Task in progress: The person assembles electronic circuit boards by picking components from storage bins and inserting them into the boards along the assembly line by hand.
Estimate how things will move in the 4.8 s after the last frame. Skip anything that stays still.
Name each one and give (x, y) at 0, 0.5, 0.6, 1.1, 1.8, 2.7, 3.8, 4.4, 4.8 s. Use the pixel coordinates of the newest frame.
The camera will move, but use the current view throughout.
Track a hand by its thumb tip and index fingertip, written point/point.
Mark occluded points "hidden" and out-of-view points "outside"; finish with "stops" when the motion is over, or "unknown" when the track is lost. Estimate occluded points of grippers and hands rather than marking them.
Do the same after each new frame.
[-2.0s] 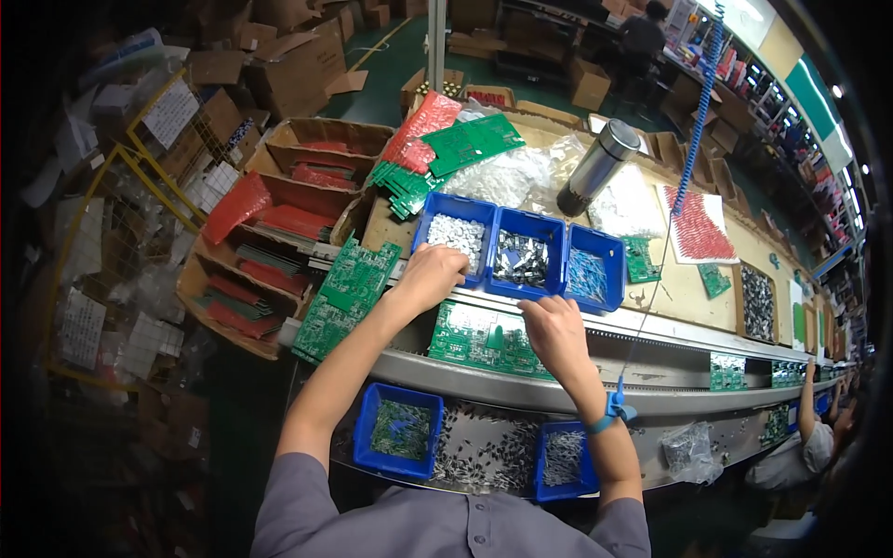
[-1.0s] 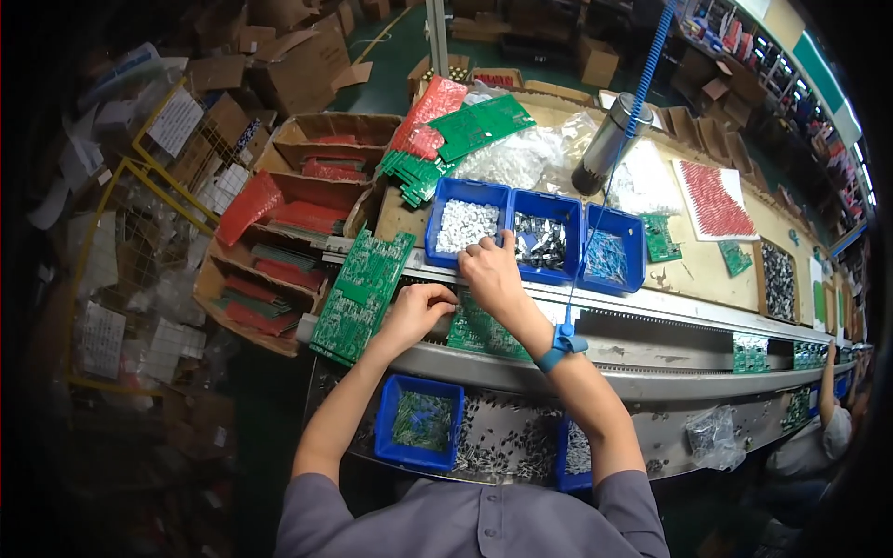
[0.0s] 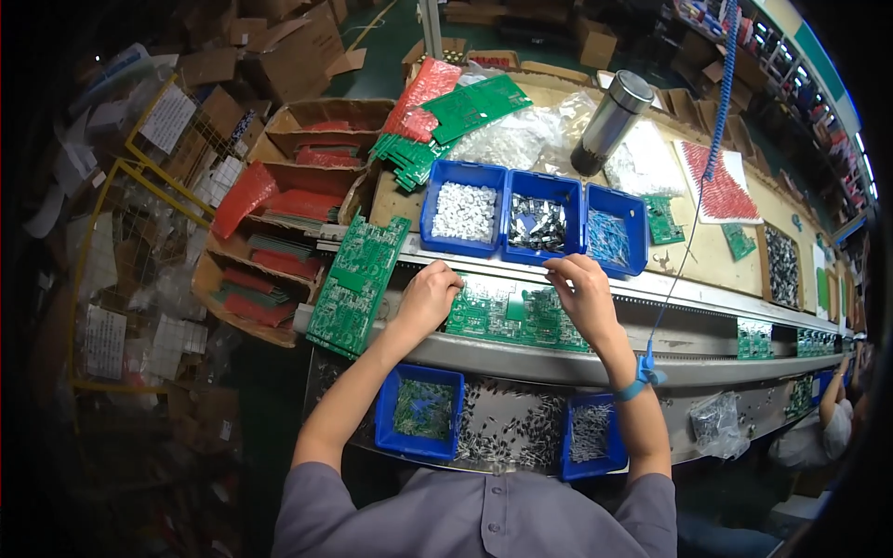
small white connector: (546, 271) (558, 300) (555, 302) (543, 301) hidden hidden hidden hidden hidden
small black and silver component: hidden hidden hidden hidden (531, 231) (459, 288) stops
left hand: (455, 287)/(457, 283) (530, 243)/(530, 246) (533, 238)/(531, 242) (539, 231)/(544, 228) (526, 239)/(523, 234) (451, 290)/(453, 283) (455, 288)/(459, 282) stops
right hand: (551, 277)/(548, 268) (566, 305)/(560, 296) (564, 308)/(558, 298) (549, 304)/(546, 298) (532, 297)/(533, 299) (532, 234)/(533, 228) (538, 213)/(536, 210) (558, 297)/(556, 290) (551, 311)/(547, 307)

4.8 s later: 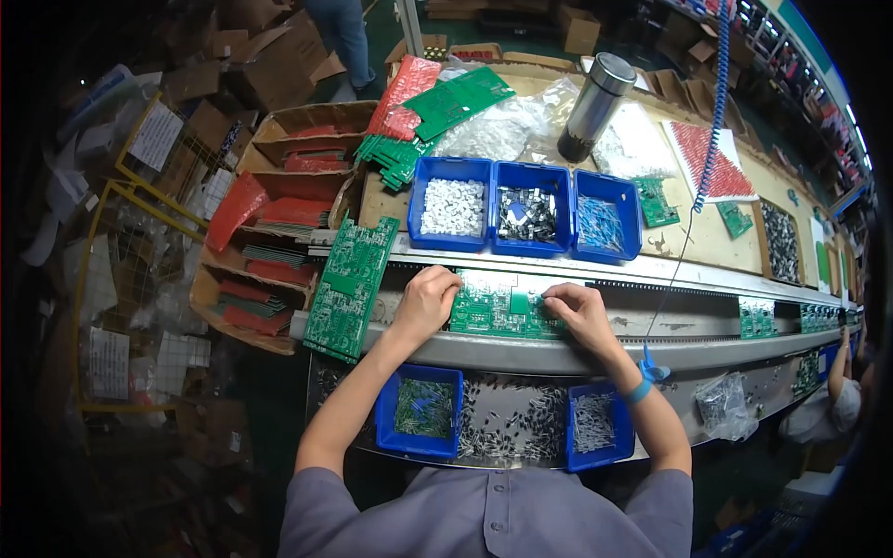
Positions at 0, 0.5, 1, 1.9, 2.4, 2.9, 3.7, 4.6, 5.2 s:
left hand: (454, 286)/(457, 282) (467, 314)/(469, 301) (494, 360)/(491, 325) stops
right hand: (548, 302)/(544, 298) (555, 297)/(551, 292) (545, 294)/(543, 288) (537, 296)/(536, 293) (553, 304)/(550, 298) (550, 286)/(548, 282) (545, 250)/(546, 242) (616, 225)/(616, 227) (542, 325)/(538, 316)

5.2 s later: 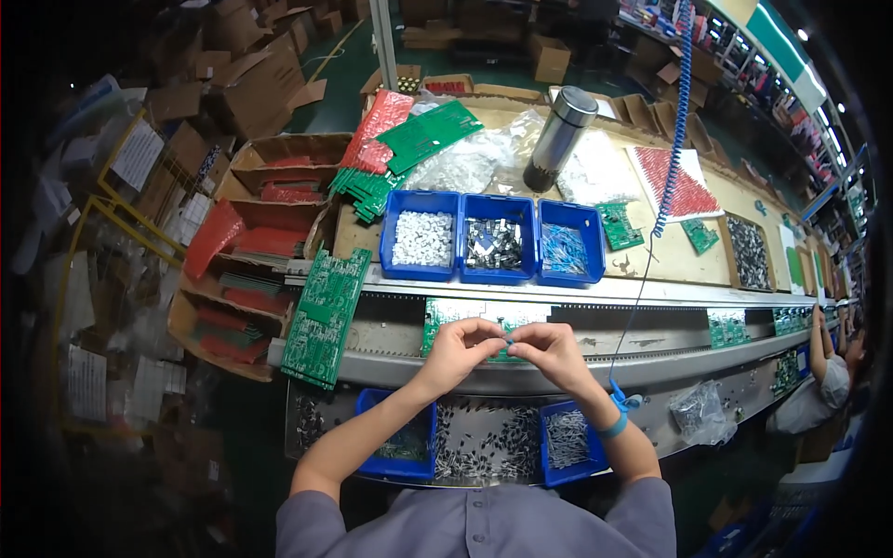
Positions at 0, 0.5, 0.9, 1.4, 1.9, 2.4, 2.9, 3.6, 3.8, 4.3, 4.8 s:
small blue leaded component: (511, 345) (529, 318) (526, 299) (509, 303) (508, 303) (505, 308) hidden hidden hidden hidden hidden
small blue leaded component: (505, 339) (458, 314) (436, 296) (432, 295) (434, 295) (435, 297) (436, 297) (435, 299) (436, 299) (436, 300) hidden
left hand: (500, 340)/(502, 334) (464, 318)/(457, 315) (435, 300)/(435, 289) (427, 298)/(430, 287) (426, 298)/(429, 292) (429, 298)/(429, 292) (433, 297)/(432, 293) stops
right hand: (510, 347)/(506, 339) (531, 324)/(532, 313) (532, 305)/(527, 294) (513, 304)/(511, 295) (513, 305)/(510, 298) (513, 310)/(510, 309) (512, 314)/(503, 304) (509, 441)/(505, 435) (505, 443)/(505, 437) (497, 443)/(489, 434) (501, 440)/(491, 431)

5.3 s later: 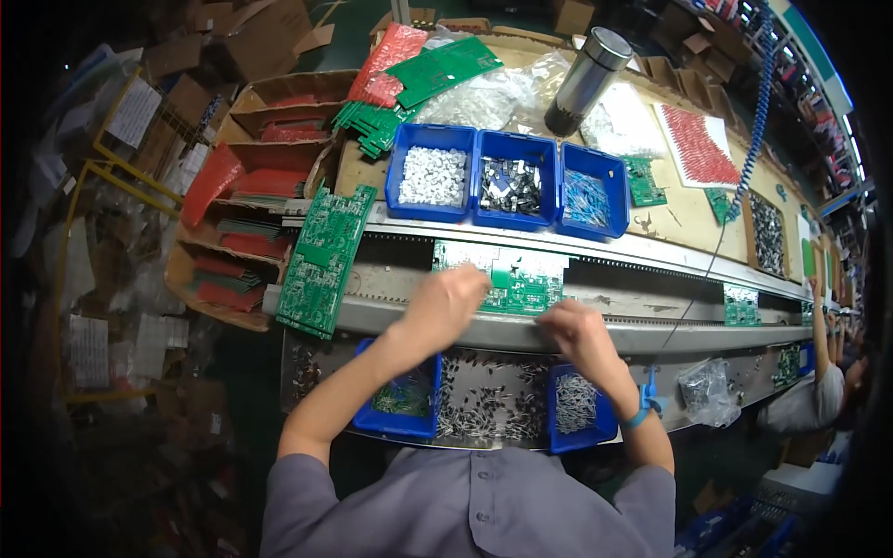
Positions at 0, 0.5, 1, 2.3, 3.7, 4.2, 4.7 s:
small black capacitor: (539, 322) (530, 273) (533, 273) hidden hidden hidden hidden
left hand: (480, 294)/(483, 288) (491, 379)/(487, 376) (494, 380)/(492, 377) (448, 270)/(453, 261) (485, 394)/(493, 388) (484, 402)/(483, 399) (488, 408)/(497, 403)
right hand: (551, 327)/(540, 320) (542, 278)/(535, 275) (543, 279)/(536, 276) (503, 387)/(499, 381) (542, 284)/(537, 280) (537, 281)/(528, 277) (535, 279)/(535, 275)

